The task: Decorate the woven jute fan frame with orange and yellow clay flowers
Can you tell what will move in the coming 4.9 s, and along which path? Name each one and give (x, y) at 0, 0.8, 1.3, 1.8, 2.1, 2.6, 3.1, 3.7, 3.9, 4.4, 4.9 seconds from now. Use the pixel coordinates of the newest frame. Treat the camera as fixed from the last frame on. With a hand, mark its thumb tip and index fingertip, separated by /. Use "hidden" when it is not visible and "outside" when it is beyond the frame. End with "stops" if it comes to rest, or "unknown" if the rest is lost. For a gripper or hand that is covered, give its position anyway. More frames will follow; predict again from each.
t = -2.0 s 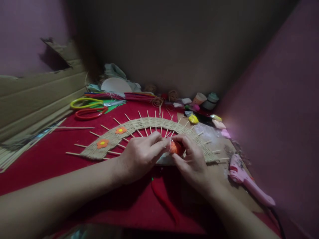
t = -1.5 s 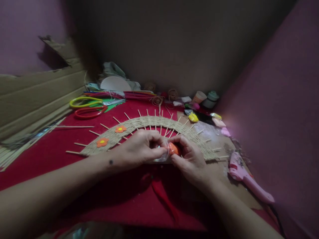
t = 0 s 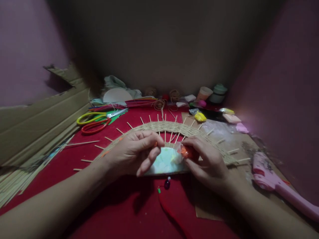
clear bag of orange clay: (185, 152) (189, 146) (190, 146) (190, 146) (190, 146) (190, 147) (185, 151) (178, 156) (178, 158) (185, 150) (184, 151)
small orange clay ball: (156, 143) (157, 141) hidden hidden hidden hidden hidden hidden hidden (163, 158) (163, 158)
left hand: (159, 136)/(163, 145) (160, 136)/(163, 148) (163, 152)/(162, 150) (162, 145)/(165, 146) (164, 155)/(167, 154) (164, 159)/(164, 156) (164, 153)/(172, 150) (169, 157)/(173, 156) (171, 159)/(173, 161) (160, 138)/(159, 142) (163, 136)/(163, 129)
right hand: (190, 156)/(181, 148) (191, 150)/(187, 141) (190, 149)/(186, 142) (189, 149)/(186, 141) (189, 150)/(186, 141) (190, 150)/(186, 143) (187, 155)/(180, 144) (180, 160)/(176, 148) (180, 162)/(175, 151) (185, 153)/(181, 143) (185, 154)/(180, 144)

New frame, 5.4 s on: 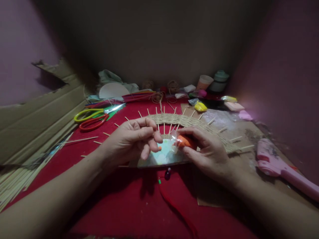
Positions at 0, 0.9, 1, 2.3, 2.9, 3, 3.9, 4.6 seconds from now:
clear bag of orange clay: (182, 141) (183, 141) (183, 141) (187, 135) (183, 141) (181, 142) (184, 138) (183, 140)
left hand: (159, 131)/(157, 130) (156, 133)/(157, 128) (157, 130)/(159, 131) (169, 153)/(174, 150) (166, 144)/(173, 140) (168, 144)/(172, 141) (152, 129)/(152, 131) (158, 132)/(152, 125)
right hand: (183, 144)/(177, 136) (183, 144)/(178, 134) (183, 145)/(178, 134) (186, 139)/(183, 128) (183, 144)/(177, 134) (181, 145)/(175, 135) (183, 142)/(180, 135) (183, 144)/(179, 135)

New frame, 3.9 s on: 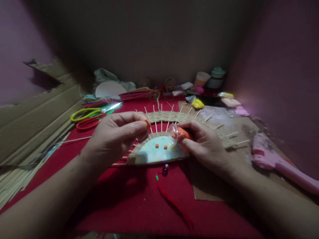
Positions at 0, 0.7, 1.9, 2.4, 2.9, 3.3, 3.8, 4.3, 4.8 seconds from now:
clear bag of orange clay: (181, 135) (180, 136) (177, 144) (179, 140) stops
small orange clay ball: (148, 123) (148, 123) hidden hidden (149, 128) (147, 130) hidden hidden hidden
left hand: (148, 126)/(148, 128) (154, 129)/(149, 122) (168, 150)/(174, 146) (153, 128)/(153, 125) (152, 120)/(155, 129) (151, 122)/(154, 133) (151, 124)/(152, 126) (152, 149)/(153, 148) (149, 151)/(148, 151)
right hand: (180, 138)/(177, 132) (180, 140)/(176, 132) (178, 147)/(170, 141) (178, 142)/(175, 136) (179, 141)/(176, 136) stops

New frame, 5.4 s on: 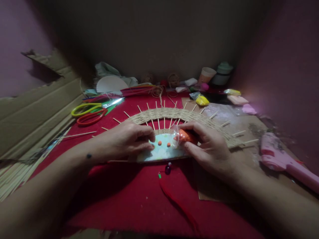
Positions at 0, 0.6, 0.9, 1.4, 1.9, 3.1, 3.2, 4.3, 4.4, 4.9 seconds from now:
clear bag of orange clay: (183, 136) (178, 140) (180, 145) (178, 147) (180, 144) (185, 140) (185, 140) (187, 139) stops
small orange clay ball: hidden hidden hidden hidden (168, 136) (157, 122) (156, 123) hidden hidden hidden
left hand: (151, 145)/(151, 145) (170, 143)/(174, 137) (172, 144)/(176, 137) (170, 145)/(173, 147) (170, 139)/(171, 139) (161, 124)/(162, 118) (160, 119)/(163, 122) (156, 121)/(157, 123) (158, 124)/(161, 123) (159, 133)/(156, 129)
right hand: (185, 140)/(178, 133) (177, 143)/(168, 131) (180, 142)/(165, 133) (178, 144)/(167, 132) (178, 141)/(170, 128) (179, 139)/(176, 130) (179, 139)/(176, 130) (181, 137)/(179, 128) stops

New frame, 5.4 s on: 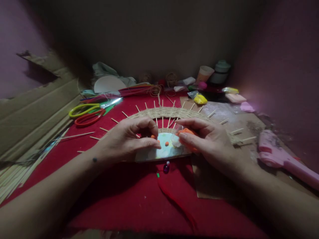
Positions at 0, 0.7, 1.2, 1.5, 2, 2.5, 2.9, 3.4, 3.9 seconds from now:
clear bag of orange clay: (185, 136) (186, 137) (178, 140) (174, 142) (181, 143) (184, 141) (184, 141) (187, 143) (184, 163)
small orange clay ball: (153, 137) hidden hidden hidden (158, 147) stops
small orange clay ball: hidden hidden hidden hidden hidden (155, 126) (151, 120) (158, 127) (169, 142)
left hand: (160, 143)/(156, 140) (162, 150)/(163, 147) (162, 141)/(168, 138) (167, 144)/(172, 140) (164, 138)/(161, 142) (155, 125)/(152, 128) (153, 117)/(157, 117) (159, 128)/(163, 123) (167, 146)/(170, 143)
right hand: (179, 135)/(176, 125) (180, 135)/(176, 126) (176, 140)/(169, 130) (175, 144)/(164, 132) (177, 142)/(167, 131) (178, 138)/(172, 129) (179, 138)/(172, 129) (183, 130)/(173, 128) (173, 145)/(166, 138)

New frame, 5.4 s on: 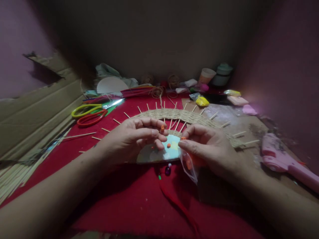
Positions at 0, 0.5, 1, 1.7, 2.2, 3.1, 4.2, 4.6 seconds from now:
clear bag of orange clay: (190, 162) (192, 158) (193, 156) (193, 156) (194, 156) (194, 155) (192, 161) (194, 164)
left hand: (162, 136)/(165, 128) (160, 130)/(163, 126) (161, 131)/(164, 129) (163, 132)/(168, 131) (169, 135)/(172, 136) (167, 133)/(167, 139) (173, 140)/(180, 131) (173, 142)/(179, 138)
right hand: (178, 142)/(185, 144) (181, 133)/(186, 137) (185, 128)/(188, 137) (184, 130)/(186, 137) (185, 129)/(186, 136) (184, 129)/(186, 137) (180, 138)/(176, 142) (180, 142)/(176, 142)

